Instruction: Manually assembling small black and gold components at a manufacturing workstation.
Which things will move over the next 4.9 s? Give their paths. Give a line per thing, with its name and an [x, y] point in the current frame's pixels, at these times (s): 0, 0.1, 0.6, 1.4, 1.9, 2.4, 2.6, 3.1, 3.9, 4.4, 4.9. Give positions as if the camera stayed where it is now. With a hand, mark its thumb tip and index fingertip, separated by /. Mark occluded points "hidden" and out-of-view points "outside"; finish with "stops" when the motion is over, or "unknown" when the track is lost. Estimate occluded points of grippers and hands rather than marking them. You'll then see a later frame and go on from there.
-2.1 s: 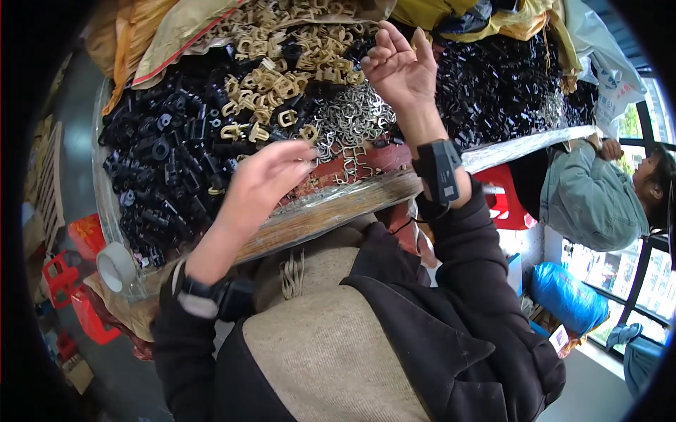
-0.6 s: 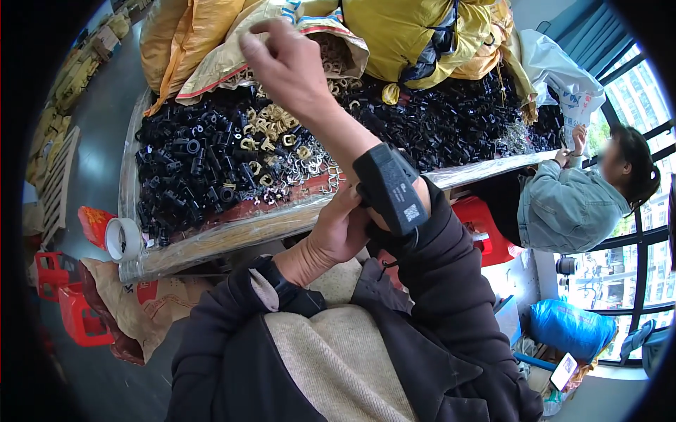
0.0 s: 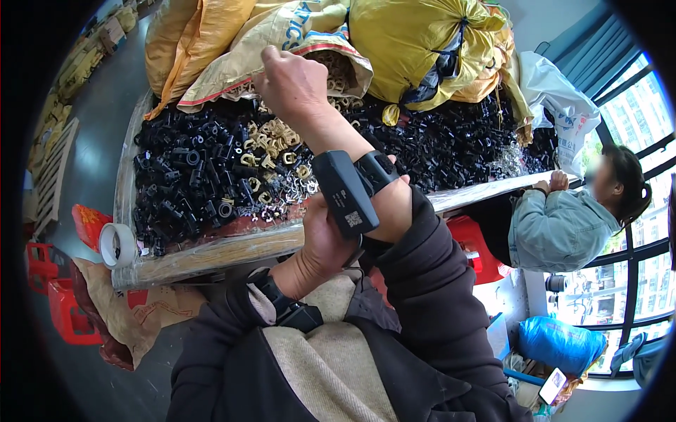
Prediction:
black plastic tube fitting: hidden hidden hidden hidden hidden hidden [188, 169] [225, 182] hidden hidden hidden
left hand: [330, 176]/[380, 162] [336, 185]/[373, 170] [345, 201]/[387, 191] [319, 213]/[338, 190] [212, 178]/[212, 157] [194, 169]/[196, 157] [190, 171]/[190, 160] [214, 183]/[216, 170] [328, 208]/[351, 179] [379, 249]/[394, 239] [368, 265]/[382, 259]
right hand: [255, 77]/[272, 63] [259, 75]/[276, 61] [278, 44]/[271, 54] [301, 133]/[302, 121] [375, 195]/[374, 187] [365, 196]/[367, 187] [365, 193]/[367, 185] [374, 173]/[367, 175] [351, 142]/[335, 146] [327, 149]/[316, 155] [341, 149]/[331, 149]

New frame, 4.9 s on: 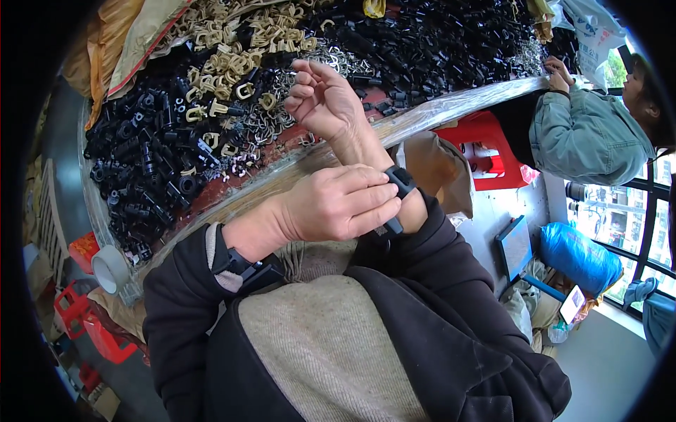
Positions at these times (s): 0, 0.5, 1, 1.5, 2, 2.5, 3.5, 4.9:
left hand: [375, 209]/[392, 201] [373, 231]/[391, 226] [381, 214]/[403, 203] [248, 186]/[245, 160] [160, 176]/[151, 155] [148, 160]/[138, 145] outside unknown
right hand: [311, 60]/[296, 63] [316, 57]/[296, 61] [302, 46]/[294, 46] [340, 6]/[301, 10] [356, 18]/[326, 23] [328, 78]/[317, 56] unknown

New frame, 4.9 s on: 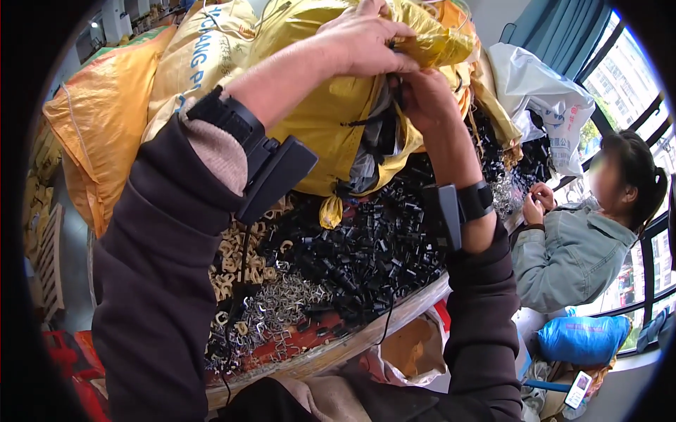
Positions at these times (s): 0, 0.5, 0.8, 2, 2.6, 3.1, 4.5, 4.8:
yellow woven sack: [343, 111] [341, 127] [345, 125] [331, 162] stops
pile of small black plastic clips: [364, 258] [364, 258] [364, 258] [371, 274] [375, 266] [372, 273] [352, 297] [341, 298]
left hand: [414, 66]/[404, 26] [407, 57]/[396, 29] [424, 63]/[412, 29] [378, 259]/[393, 235] [383, 244]/[393, 220] [397, 242]/[407, 222] [349, 286]/[366, 272] [334, 287]/[351, 270]
right hand: [399, 57]/[394, 60] [392, 61]/[398, 62] [408, 74]/[414, 71] [418, 251]/[416, 233] [438, 224]/[443, 199] [426, 273]/[416, 245] [388, 279]/[389, 262] [375, 272]/[374, 255]

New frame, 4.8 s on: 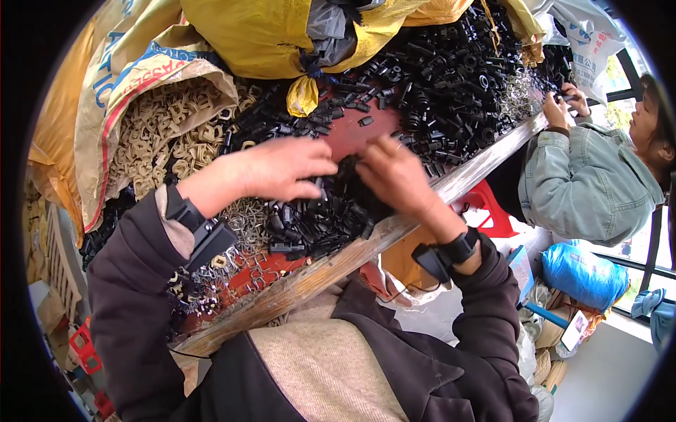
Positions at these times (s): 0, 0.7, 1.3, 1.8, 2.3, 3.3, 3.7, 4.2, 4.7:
pile of small black plastic clips: [322, 206] [313, 201] [308, 194] [309, 192] [324, 188] [316, 172] [299, 180] [298, 188] [298, 188]
handful of black plastic fittings: hidden hidden hidden [272, 132] [269, 127] [229, 125] [204, 131] [94, 235] [112, 258]
left hand: [312, 193]/[333, 170] [300, 168]/[314, 144] [277, 121]/[282, 96] [264, 147]/[283, 124] [259, 141]/[275, 117] [229, 140]/[232, 109] [208, 149]/[204, 116] [111, 247]/[96, 219] [120, 267]/[105, 252]
right hand: [363, 169]/[361, 148] [327, 162]/[321, 132] [346, 153]/[340, 131] [341, 166]/[341, 137] [380, 157]/[395, 131] [344, 193]/[372, 158] [305, 176]/[333, 139] [298, 246]/[278, 222] [295, 236]/[270, 221]

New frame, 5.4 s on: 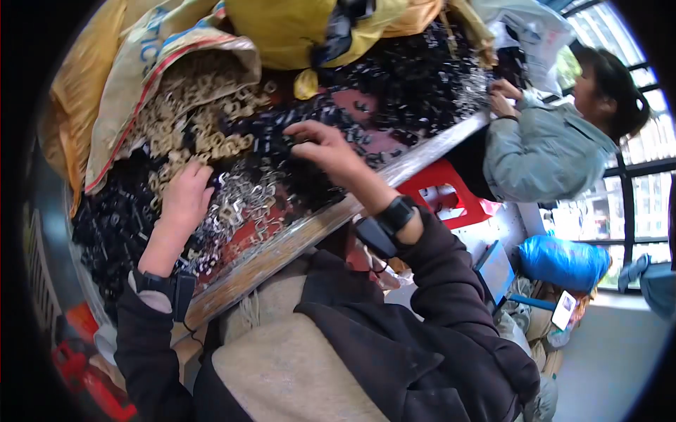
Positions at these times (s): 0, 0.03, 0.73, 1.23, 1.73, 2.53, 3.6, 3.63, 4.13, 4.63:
black plastic fitting: [296, 140] [295, 140] [166, 206] [122, 221] hidden hidden hidden hidden hidden hidden
bunch of black plastic fittings: hidden hidden hidden [260, 127] [259, 128] [258, 124] [139, 186] [133, 192] hidden hidden
black plastic tube fitting: hidden hidden [222, 121] [222, 121] [222, 121] [231, 109] [110, 193] [110, 199] hidden hidden
left hand: [209, 189]/[208, 174] [209, 190]/[207, 175] [148, 175]/[167, 170] [129, 220]/[114, 207] [215, 142]/[219, 121] [235, 113]/[239, 110] [121, 202]/[121, 184] [119, 207]/[117, 188] [195, 222]/[194, 204] [179, 221]/[169, 198]
right hand: [295, 148]/[287, 132] [297, 145]/[289, 130] [174, 222]/[153, 184] [281, 165]/[265, 133] [268, 142]/[262, 124] [265, 139]/[261, 124] [148, 208]/[143, 182] [143, 214]/[137, 188] [245, 162]/[234, 141] [247, 163]/[235, 148]

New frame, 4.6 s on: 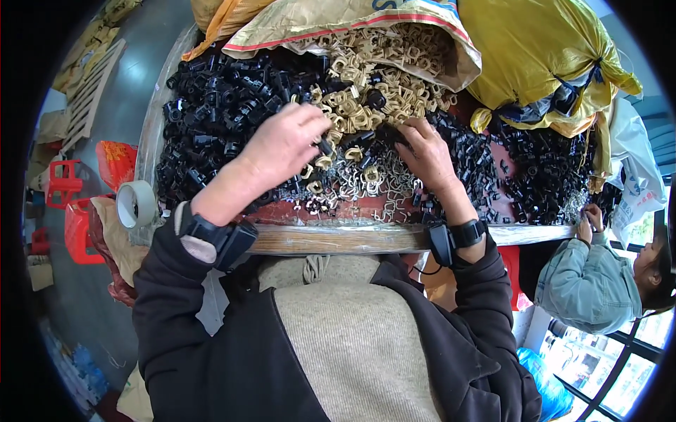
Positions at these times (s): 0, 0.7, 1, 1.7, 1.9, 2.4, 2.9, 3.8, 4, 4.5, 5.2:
pile of silver metal clips: [372, 177] [372, 177] [372, 177] [372, 177] [372, 177] [372, 177] [363, 166] [354, 178] [368, 184] [359, 171] [367, 172]
black plastic fitting: [393, 135] [297, 93] hidden hidden hidden hidden hidden hidden hidden hidden hidden
gold plastic clip: [320, 135] [261, 118] [242, 110] [281, 161] [272, 149] hidden hidden hidden hidden hidden hidden
left hand: [317, 150]/[326, 124] [267, 126]/[262, 110] [249, 119]/[244, 106] [278, 163]/[279, 157] [272, 147]/[273, 140] [275, 174]/[273, 149] [272, 197]/[267, 176] [337, 197]/[318, 157] [353, 203]/[340, 160] [298, 209]/[296, 168] [341, 181]/[343, 166]
right hand: [402, 145]/[402, 126] [298, 99]/[300, 80] [319, 138]/[316, 101] [314, 143]/[289, 135] [315, 143]/[288, 128] [293, 123]/[284, 103] [290, 197]/[274, 175] [367, 184]/[357, 150] [372, 178]/[366, 143] [341, 210]/[329, 187] [380, 190]/[377, 177]

